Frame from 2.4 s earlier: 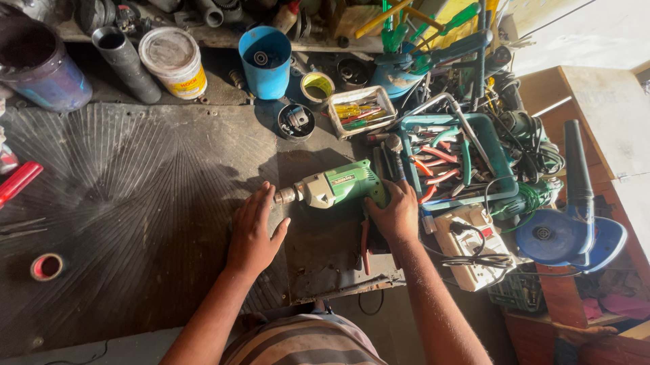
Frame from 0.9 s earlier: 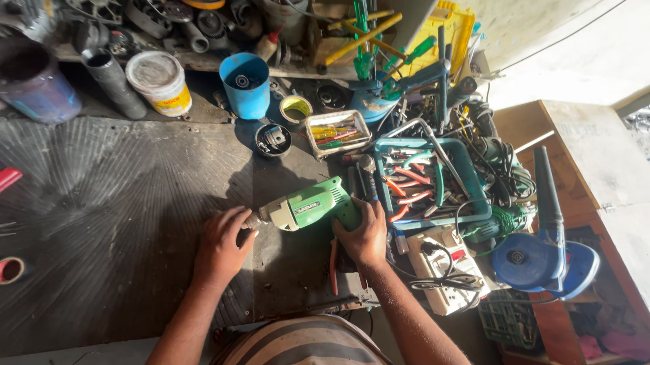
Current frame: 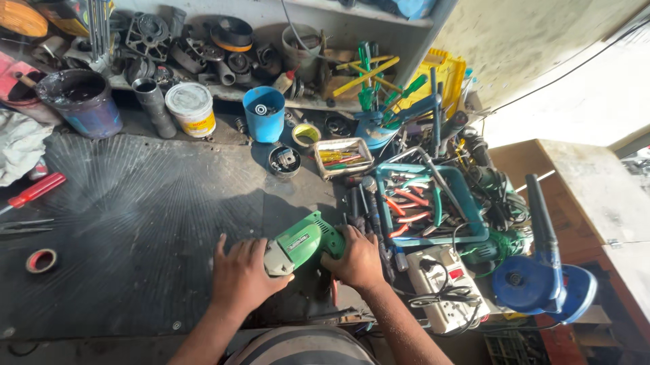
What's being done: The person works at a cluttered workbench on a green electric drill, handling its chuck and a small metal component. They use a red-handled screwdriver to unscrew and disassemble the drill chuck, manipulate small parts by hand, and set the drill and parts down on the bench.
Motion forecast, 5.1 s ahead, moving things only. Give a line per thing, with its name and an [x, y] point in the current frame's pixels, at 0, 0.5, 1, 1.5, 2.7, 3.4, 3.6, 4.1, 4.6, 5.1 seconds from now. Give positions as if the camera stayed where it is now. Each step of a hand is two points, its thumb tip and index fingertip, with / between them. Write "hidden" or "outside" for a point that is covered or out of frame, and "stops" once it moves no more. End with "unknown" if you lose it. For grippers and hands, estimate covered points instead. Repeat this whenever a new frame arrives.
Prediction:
green electric drill: [300, 244] [289, 255] [290, 255] [287, 257] [265, 259] [268, 264] [270, 264] [271, 268] [277, 267] [291, 260]
black power plug with cord: [426, 265] [426, 265] [426, 265] hidden [443, 278] [455, 313] [460, 312] [452, 315] [447, 309] [447, 309]
left hand: [288, 279]/[266, 241] [258, 293]/[249, 259] [257, 293]/[251, 261] [252, 297]/[245, 264] [235, 296]/[223, 268] [233, 300]/[222, 274] [234, 302]/[223, 274] [236, 305]/[226, 282] [243, 303]/[234, 274] [253, 302]/[247, 271]
right hand: [325, 258]/[338, 230] [319, 261]/[326, 235] [319, 259]/[326, 234] [391, 271]/[395, 256] [432, 280]/[442, 277] [454, 327]/[454, 316] [460, 330]/[458, 313] [459, 334]/[453, 320] [470, 325]/[457, 307] [316, 271]/[331, 234]

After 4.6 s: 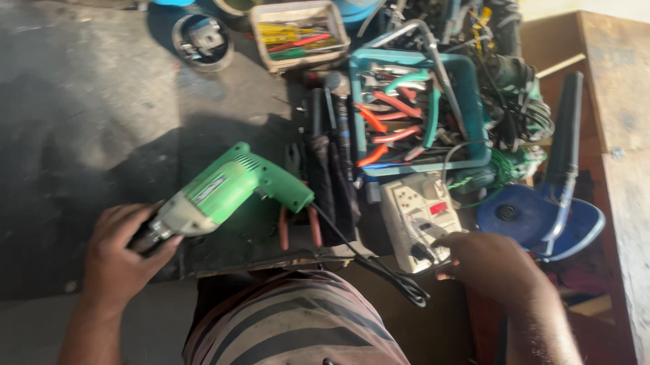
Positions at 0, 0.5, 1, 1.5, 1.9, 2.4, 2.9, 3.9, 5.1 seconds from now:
green electric drill: [218, 193] [232, 188] [250, 209] [260, 236] [243, 234] [246, 282] [251, 255] [248, 224] [266, 231]
left hand: [176, 238]/[158, 206] [189, 237]/[175, 202] [195, 245]/[190, 206] [184, 274]/[177, 249] [188, 247]/[238, 238] [188, 296]/[265, 204] [196, 261]/[276, 185] [175, 181]/[266, 161] [179, 170]/[268, 153]
right hand: [443, 260]/[432, 238] [266, 202]/[285, 153] [278, 227]/[308, 189] [279, 273]/[296, 255] [273, 276]/[285, 258] [273, 293]/[282, 264] [289, 270]/[295, 241] [286, 253]/[283, 224] [291, 282]/[282, 259]

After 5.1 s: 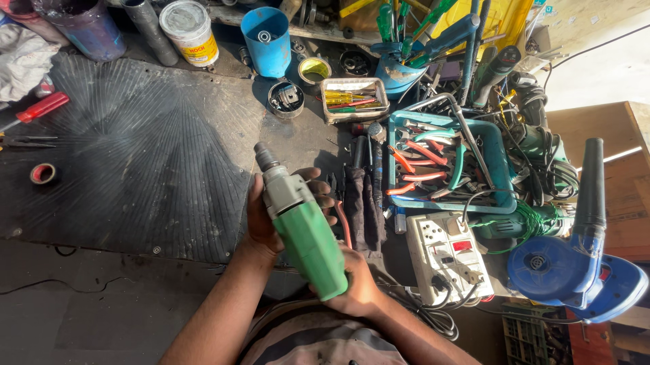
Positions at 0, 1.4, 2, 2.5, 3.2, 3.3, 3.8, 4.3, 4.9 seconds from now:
green electric drill: [305, 235] [348, 200] [312, 243] [315, 232] [305, 266] [305, 268] [314, 280] [317, 276] [320, 284]
left hand: [254, 173]/[317, 172] [286, 182]/[312, 185] [292, 185]/[321, 189] [301, 174]/[333, 182] [286, 212]/[317, 201] [286, 220]/[317, 203] [284, 220]/[325, 219] [295, 192]/[302, 201] [302, 206]/[300, 215]
right hand: [318, 292]/[314, 267] [380, 244]/[375, 250] [325, 293]/[319, 266] [321, 296]/[321, 268] [313, 313]/[329, 277] [313, 314]/[329, 284] [334, 316]/[338, 289] [344, 307]/[349, 286] [346, 304]/[349, 285]

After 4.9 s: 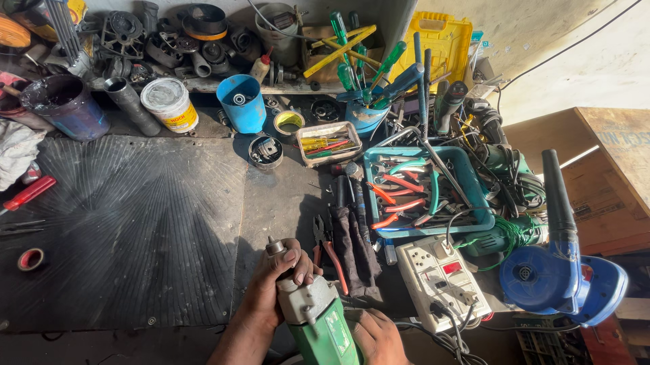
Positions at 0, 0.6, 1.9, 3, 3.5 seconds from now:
green electric drill: [321, 330] [318, 334] [333, 357] [341, 360] [329, 323]
left hand: [292, 254]/[291, 262] [284, 255]/[282, 267] [336, 352]/[320, 346] outside [350, 339]/[329, 286]
right hand: [352, 346]/[352, 324] [349, 351]/[351, 329] [352, 352]/[346, 325] [345, 346]/[339, 321] [344, 336]/[347, 310]

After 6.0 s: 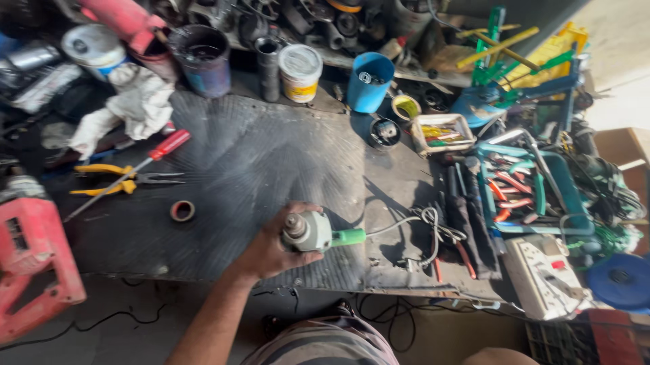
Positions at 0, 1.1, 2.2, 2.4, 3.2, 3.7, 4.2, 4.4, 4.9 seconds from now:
green electric drill: [313, 232] [311, 249] [331, 249] [330, 250] [311, 265] [312, 263] [314, 263] [321, 237] [290, 231]
red-handled screwdriver: [154, 156] [154, 156] [154, 156] [165, 162] [227, 213] [262, 223] [276, 253] [282, 238] hidden
left hand: [319, 259]/[316, 212] [320, 249]/[310, 231] [117, 202]/[111, 185] [113, 202]/[111, 188] [313, 216]/[315, 214] [314, 229]/[317, 215] [314, 238]/[324, 219] [313, 230]/[325, 215] [313, 239]/[301, 203]

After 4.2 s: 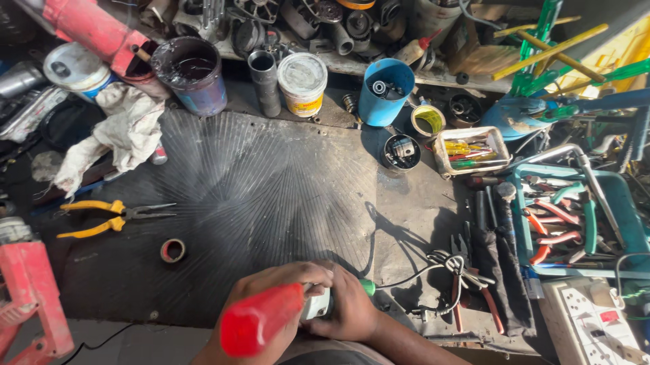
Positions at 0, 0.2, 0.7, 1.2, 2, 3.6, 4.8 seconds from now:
green electric drill: [318, 302] [318, 296] [287, 279] [281, 286] [272, 298] [271, 297] [298, 292]
red-handled screwdriver: [266, 315] [273, 296] hidden hidden [312, 289] outside hidden
left hand: [311, 296]/[322, 275] [310, 286]/[324, 270] [311, 291]/[300, 243] [302, 296]/[307, 269] [312, 277]/[318, 257] [316, 281]/[318, 265] [316, 308]/[317, 276]
right hand: [308, 328]/[313, 268] [344, 317]/[323, 234] [266, 262]/[245, 250] [297, 320]/[274, 304] [304, 323]/[284, 290] outside/[322, 336] outside

